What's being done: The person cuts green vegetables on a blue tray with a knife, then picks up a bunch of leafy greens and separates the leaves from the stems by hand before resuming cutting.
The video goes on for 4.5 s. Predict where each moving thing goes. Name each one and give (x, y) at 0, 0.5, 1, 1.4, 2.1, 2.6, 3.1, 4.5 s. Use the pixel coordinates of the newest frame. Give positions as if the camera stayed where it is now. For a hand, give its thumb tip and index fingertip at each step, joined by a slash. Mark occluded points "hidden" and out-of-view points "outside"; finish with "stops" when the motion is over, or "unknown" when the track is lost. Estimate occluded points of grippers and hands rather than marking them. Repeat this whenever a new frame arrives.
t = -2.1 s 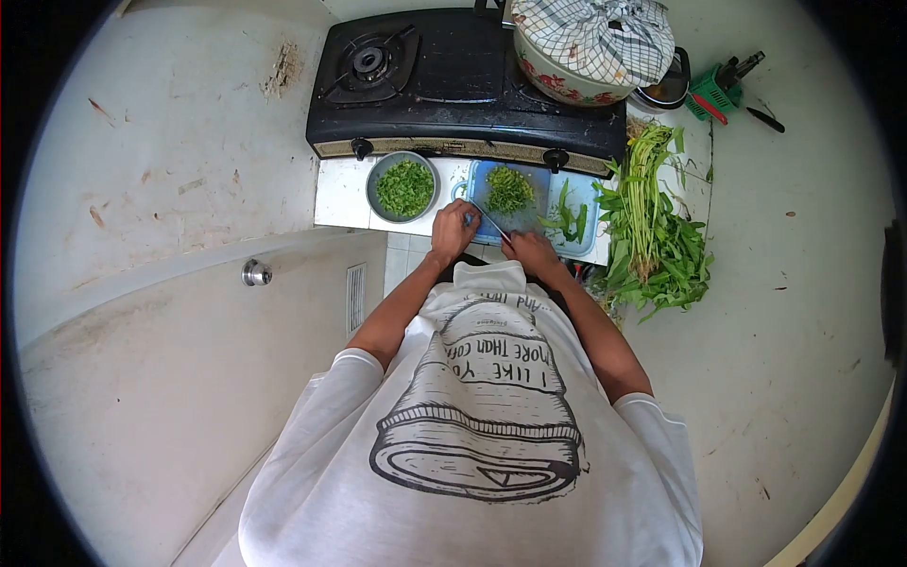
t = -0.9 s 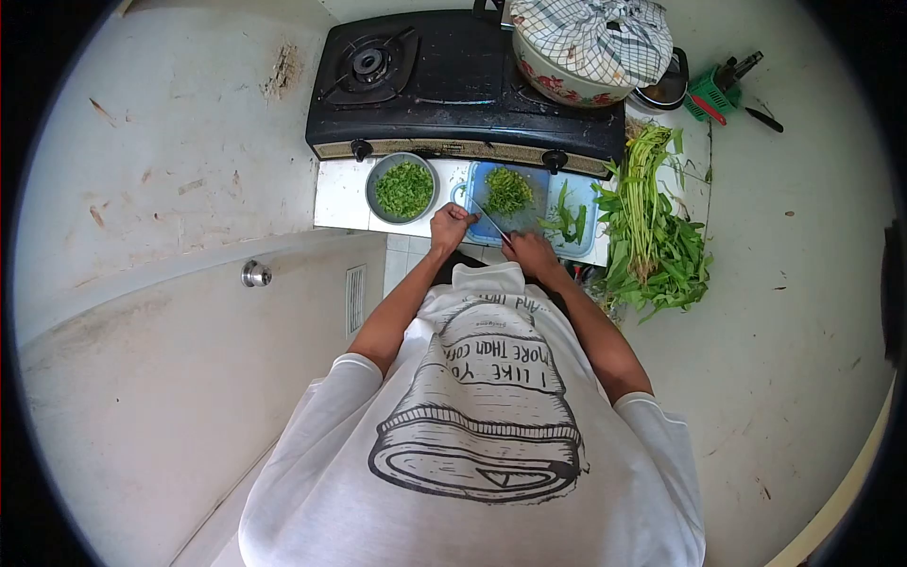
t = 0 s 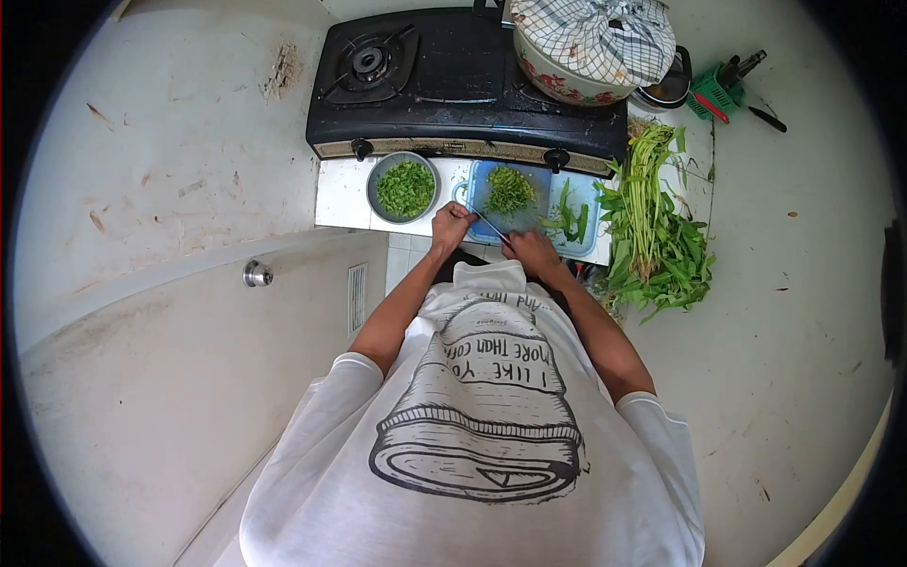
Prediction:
red-handled kitchen knife: (495, 228) (497, 227) (508, 211) (513, 206) (520, 208) (585, 257) (600, 300) (601, 296)
left hand: (477, 216)/(466, 217) (477, 216)/(467, 218) (473, 218)/(466, 217) (483, 204)/(484, 181) (493, 202)/(505, 178) (524, 195)/(537, 183) (558, 202)/(576, 201) (555, 230)/(558, 221)
right hand: (506, 248)/(516, 246) (504, 244)/(516, 244) (514, 233)/(526, 234) (516, 225)/(531, 229) (524, 227)/(538, 230) (580, 264)/(580, 276) (592, 305)/(580, 319) (595, 297)/(584, 309)

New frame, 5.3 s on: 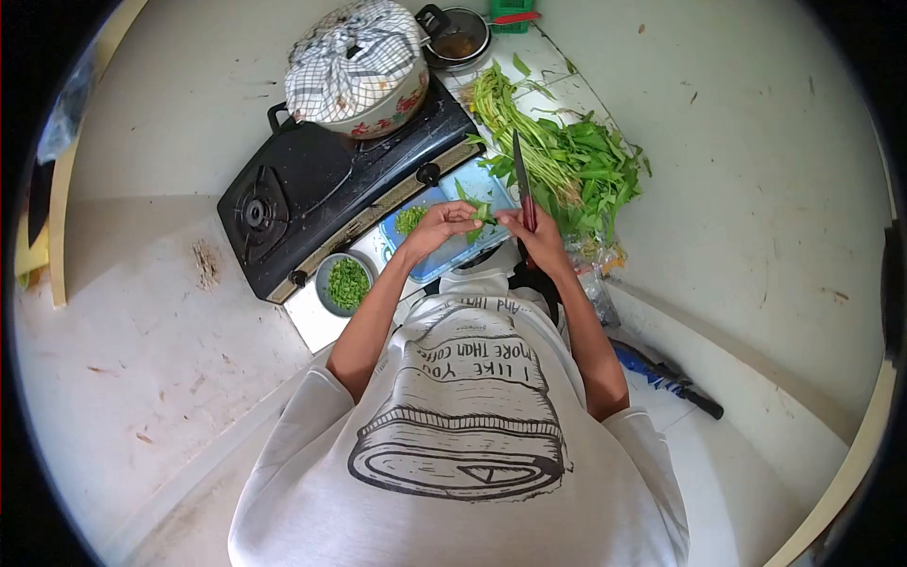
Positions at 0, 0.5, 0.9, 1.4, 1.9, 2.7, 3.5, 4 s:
red-handled kitchen knife: (524, 187) (476, 163) (436, 177) (397, 193) (403, 178) (405, 182) (421, 204) (431, 253)
small bunch of green leaves: (480, 215) (442, 223) (436, 228) (400, 225) (400, 219) (398, 233) (406, 247) (404, 252)
left hand: (479, 226)/(477, 220) (443, 214)/(436, 210) (428, 226)/(423, 217) (396, 230)/(394, 224) (394, 213)/(390, 203) (389, 223)/(391, 220) (404, 251)/(403, 241) (402, 258)/(402, 253)
right hand: (505, 218)/(508, 217) (462, 201)/(474, 197) (435, 216)/(443, 210) (404, 225)/(407, 217) (405, 210)/(408, 207) (399, 220)/(411, 214) (422, 234)/(431, 228) (440, 265)/(452, 259)

